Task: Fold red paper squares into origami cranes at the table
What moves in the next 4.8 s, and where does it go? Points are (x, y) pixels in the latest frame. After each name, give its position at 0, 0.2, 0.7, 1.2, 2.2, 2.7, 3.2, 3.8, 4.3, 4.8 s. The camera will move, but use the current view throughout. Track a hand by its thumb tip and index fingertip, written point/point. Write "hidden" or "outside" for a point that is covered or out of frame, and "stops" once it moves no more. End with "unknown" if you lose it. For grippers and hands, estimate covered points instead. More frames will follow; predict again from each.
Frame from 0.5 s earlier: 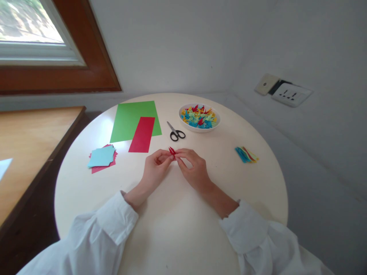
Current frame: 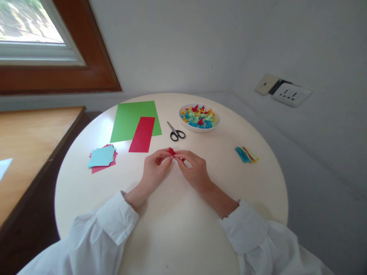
right hand: (178, 158)/(172, 158) (178, 157)/(172, 158) (175, 158)/(173, 153) (174, 158)/(172, 155) (176, 157)/(174, 156) (176, 156)/(175, 155) (173, 157)/(173, 154) (176, 155)/(175, 155) (175, 156)/(176, 154) (176, 156)/(178, 152)

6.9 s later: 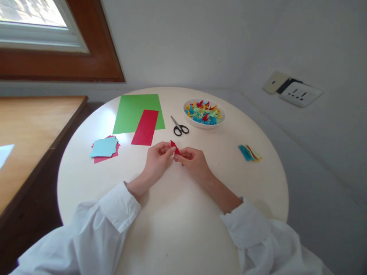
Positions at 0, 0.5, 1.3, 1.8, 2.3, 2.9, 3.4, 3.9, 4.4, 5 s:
right hand: (173, 156)/(175, 157) (176, 153)/(175, 156) (175, 152)/(182, 148) (178, 151)/(181, 146) (180, 150)/(181, 148) (180, 151)/(181, 151) (182, 154)/(180, 154) (181, 156)/(178, 155) (183, 156)/(181, 157) (174, 156)/(177, 155)

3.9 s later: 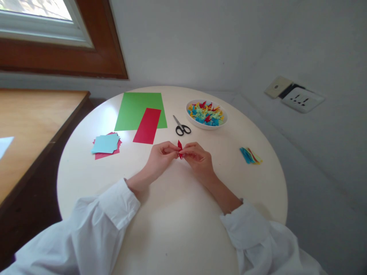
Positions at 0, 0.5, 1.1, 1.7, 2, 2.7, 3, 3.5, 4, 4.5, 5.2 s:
left hand: (179, 154)/(179, 153) (184, 151)/(178, 149) (182, 149)/(175, 147) (183, 150)/(182, 154) (182, 150)/(181, 153) (183, 151)/(180, 157) (181, 147)/(180, 152) (184, 150)/(182, 150) (181, 150)/(179, 150) (184, 153)/(183, 147) (182, 153)/(182, 152)
right hand: (182, 155)/(180, 154) (185, 155)/(182, 157) (176, 155)/(179, 154) (176, 155)/(178, 159) (177, 156)/(178, 160) (178, 156)/(179, 159) (177, 155)/(177, 155) (179, 153)/(178, 152) (179, 152)/(180, 146) (186, 151)/(183, 149) (184, 151)/(182, 150)

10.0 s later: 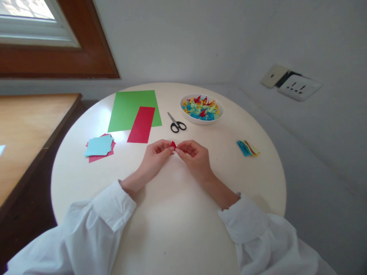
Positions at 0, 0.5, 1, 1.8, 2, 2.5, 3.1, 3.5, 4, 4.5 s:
small red origami crane: (173, 145) (176, 149) (176, 151) (177, 153) (177, 152) (176, 149) (175, 148) (174, 148) (171, 149) (180, 188)
left hand: (176, 147)/(175, 147) (176, 151)/(177, 152) (176, 152)/(175, 154) (178, 153)/(179, 153) (179, 153)/(180, 152) (179, 152)/(177, 150) (178, 151)/(176, 150) (177, 150)/(175, 150) (177, 151)/(174, 153) (181, 188)/(184, 189)
right hand: (175, 150)/(178, 148) (177, 150)/(178, 145) (179, 151)/(174, 148) (180, 151)/(181, 154) (181, 151)/(180, 155) (179, 149)/(182, 151) (177, 150)/(178, 153) (177, 150)/(178, 153) (178, 150)/(180, 153) (188, 193)/(178, 186)

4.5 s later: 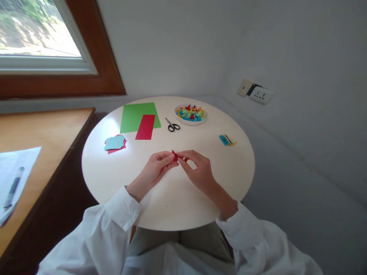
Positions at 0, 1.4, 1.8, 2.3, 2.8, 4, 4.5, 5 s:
small red origami crane: (175, 157) (182, 159) (182, 159) (180, 160) (179, 162) (178, 135) (176, 136) (175, 139)
left hand: (176, 155)/(178, 158) (184, 159)/(183, 159) (184, 159)/(182, 160) (183, 159)/(182, 159) (184, 160)/(181, 162) (177, 136)/(180, 134) (177, 138)/(179, 136) (174, 136)/(175, 138)
right hand: (180, 160)/(174, 156) (189, 163)/(184, 161) (188, 163)/(185, 163) (188, 162)/(186, 167) (185, 162)/(185, 165) (177, 135)/(177, 138) (176, 139)/(175, 139) (176, 141)/(176, 145)

